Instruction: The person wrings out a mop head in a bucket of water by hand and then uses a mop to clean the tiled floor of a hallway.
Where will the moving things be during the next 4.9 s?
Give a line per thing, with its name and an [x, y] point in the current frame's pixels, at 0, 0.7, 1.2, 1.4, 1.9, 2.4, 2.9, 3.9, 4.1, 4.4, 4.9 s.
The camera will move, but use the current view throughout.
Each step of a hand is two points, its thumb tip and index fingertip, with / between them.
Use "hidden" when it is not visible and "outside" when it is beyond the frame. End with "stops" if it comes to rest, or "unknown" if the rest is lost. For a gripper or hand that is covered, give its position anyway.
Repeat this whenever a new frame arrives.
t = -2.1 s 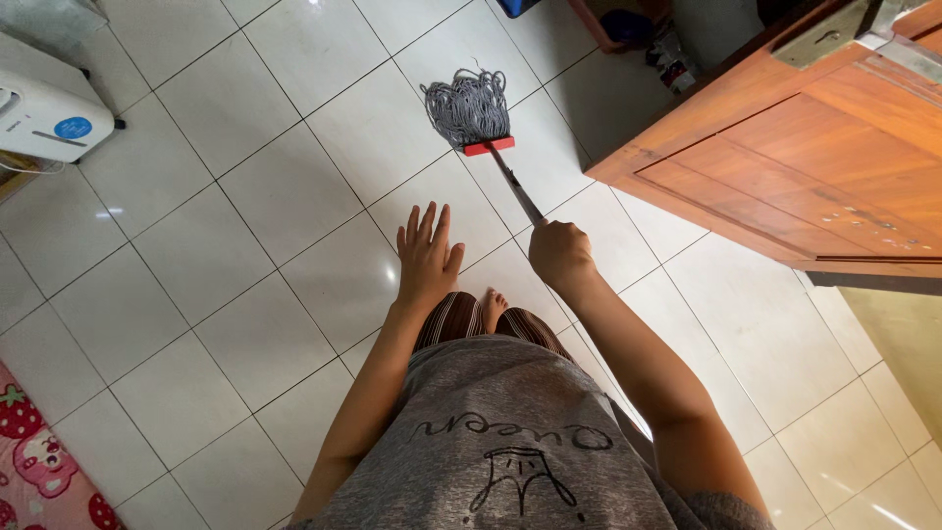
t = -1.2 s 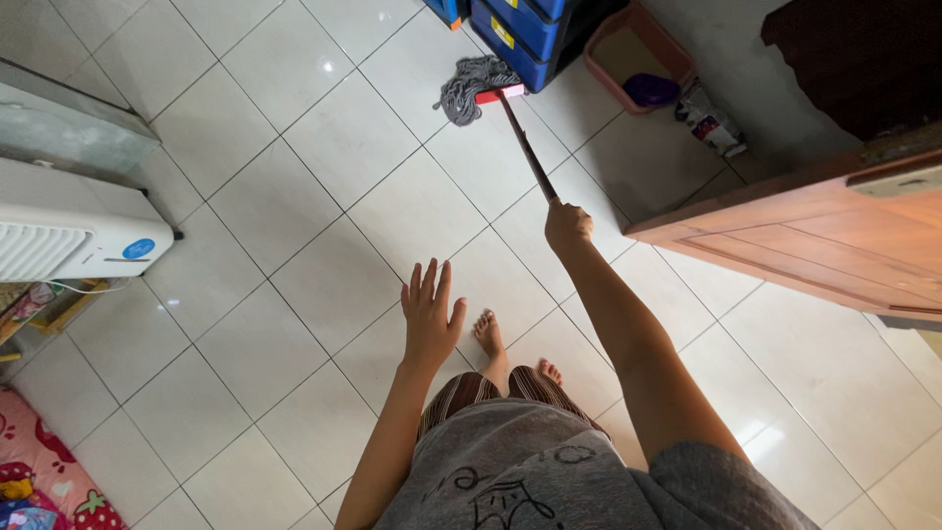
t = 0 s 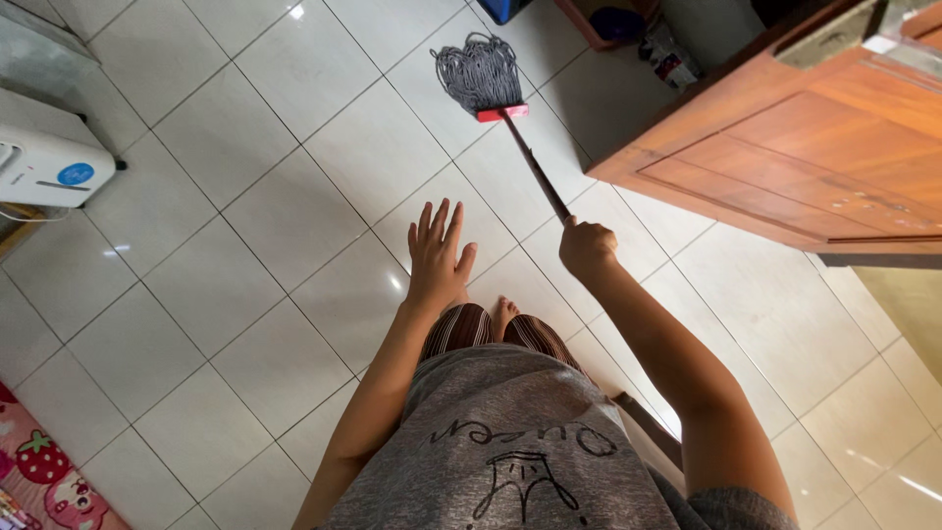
string mop with gray head, red clamp and dark handle: [502, 113] [537, 164] [530, 70] [536, 12] outside [521, 40] [482, 161] [493, 65] [506, 14] outside [529, 19]
left hand: [474, 245]/[460, 204] [476, 268]/[459, 229] [440, 187]/[428, 145] [412, 135]/[403, 90] [390, 112]/[386, 68] [407, 157]/[403, 110] [420, 244]/[419, 200] [419, 144]/[420, 95] [411, 117]/[410, 69] [395, 108]/[395, 62] [400, 135]/[401, 88]
right hand: [573, 240]/[573, 216] [545, 295]/[549, 251] [544, 217]/[556, 184] [541, 165]/[554, 135] [532, 128]/[545, 115] [526, 187]/[533, 175] [501, 301]/[510, 272] [503, 199]/[514, 185] [521, 155]/[528, 150] [528, 130]/[537, 125] [531, 179]/[541, 168]

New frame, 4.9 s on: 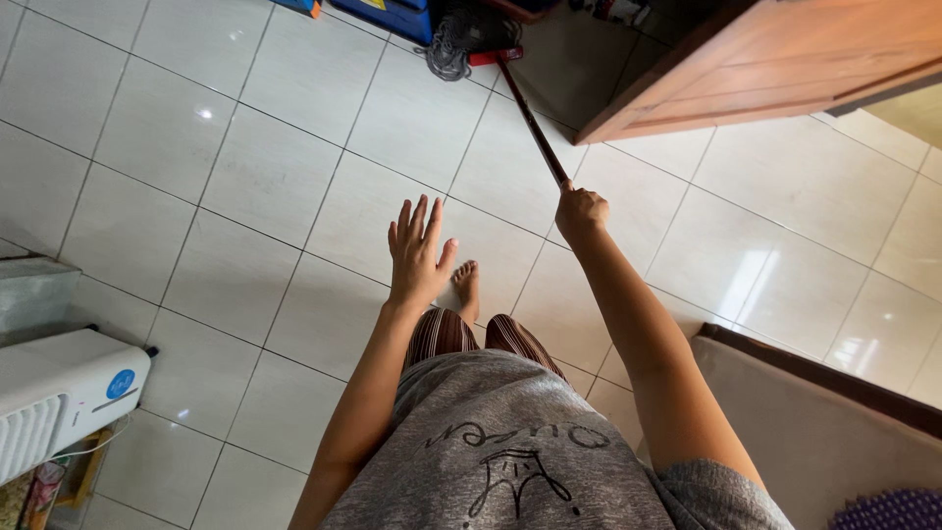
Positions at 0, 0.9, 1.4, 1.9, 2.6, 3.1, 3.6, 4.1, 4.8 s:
string mop with gray head, red clamp and dark handle: [499, 57] [553, 236] [554, 161] [575, 31] [576, 129] [571, 223] [586, 144] [615, 23] [600, 74]
left hand: [453, 240]/[436, 200] [523, 346]/[517, 309] [508, 299]/[498, 259] [471, 215]/[465, 170] [513, 271]/[508, 229] [517, 320]/[512, 280] [504, 268]/[498, 225] [474, 196]/[468, 151] [499, 226]/[495, 183]
right hand: [570, 203]/[571, 185] [596, 355]/[598, 324] [580, 289]/[590, 258] [598, 176]/[604, 167] [602, 280]/[608, 255] [575, 335]/[586, 304] [546, 267]/[568, 231] [573, 162]/[592, 138] [588, 226]/[597, 207]

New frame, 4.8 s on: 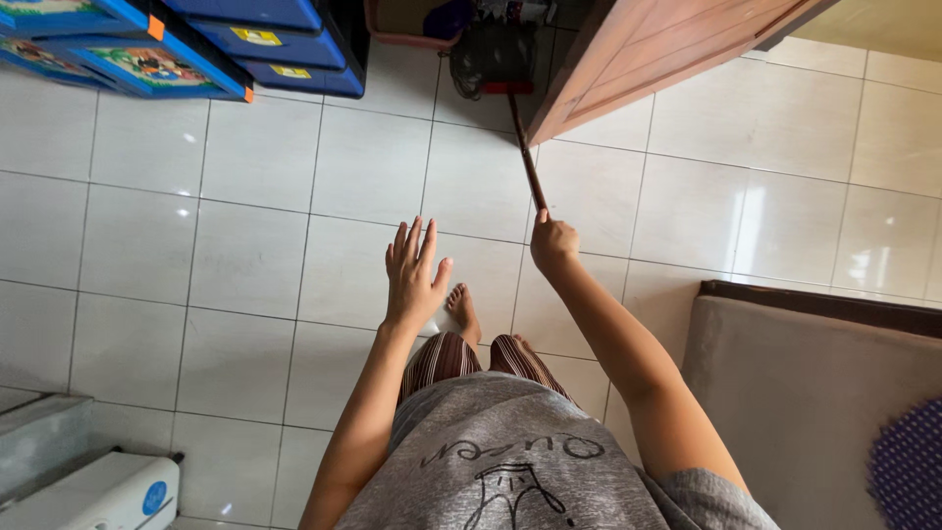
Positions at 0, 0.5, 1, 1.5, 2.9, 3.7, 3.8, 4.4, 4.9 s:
string mop with gray head, red clamp and dark handle: [509, 88] [512, 226] [534, 268] [490, 171] [492, 98] [660, 226] [669, 234] [601, 195] [526, 119]
left hand: [448, 259]/[431, 221] [510, 339]/[496, 302] [535, 357]/[520, 322] [532, 264]/[512, 229] [628, 232]/[591, 224] [707, 281]/[676, 267] [715, 282]/[684, 268] [701, 294]/[667, 282] [697, 260]/[662, 259]
right hand: [543, 230]/[547, 209] [588, 357]/[581, 329] [649, 361]/[644, 340] [638, 256]/[628, 241] [645, 123]/[629, 111] [841, 244]/[827, 220] [846, 249]/[818, 219] [753, 215]/[727, 196] [665, 133]/[650, 120]

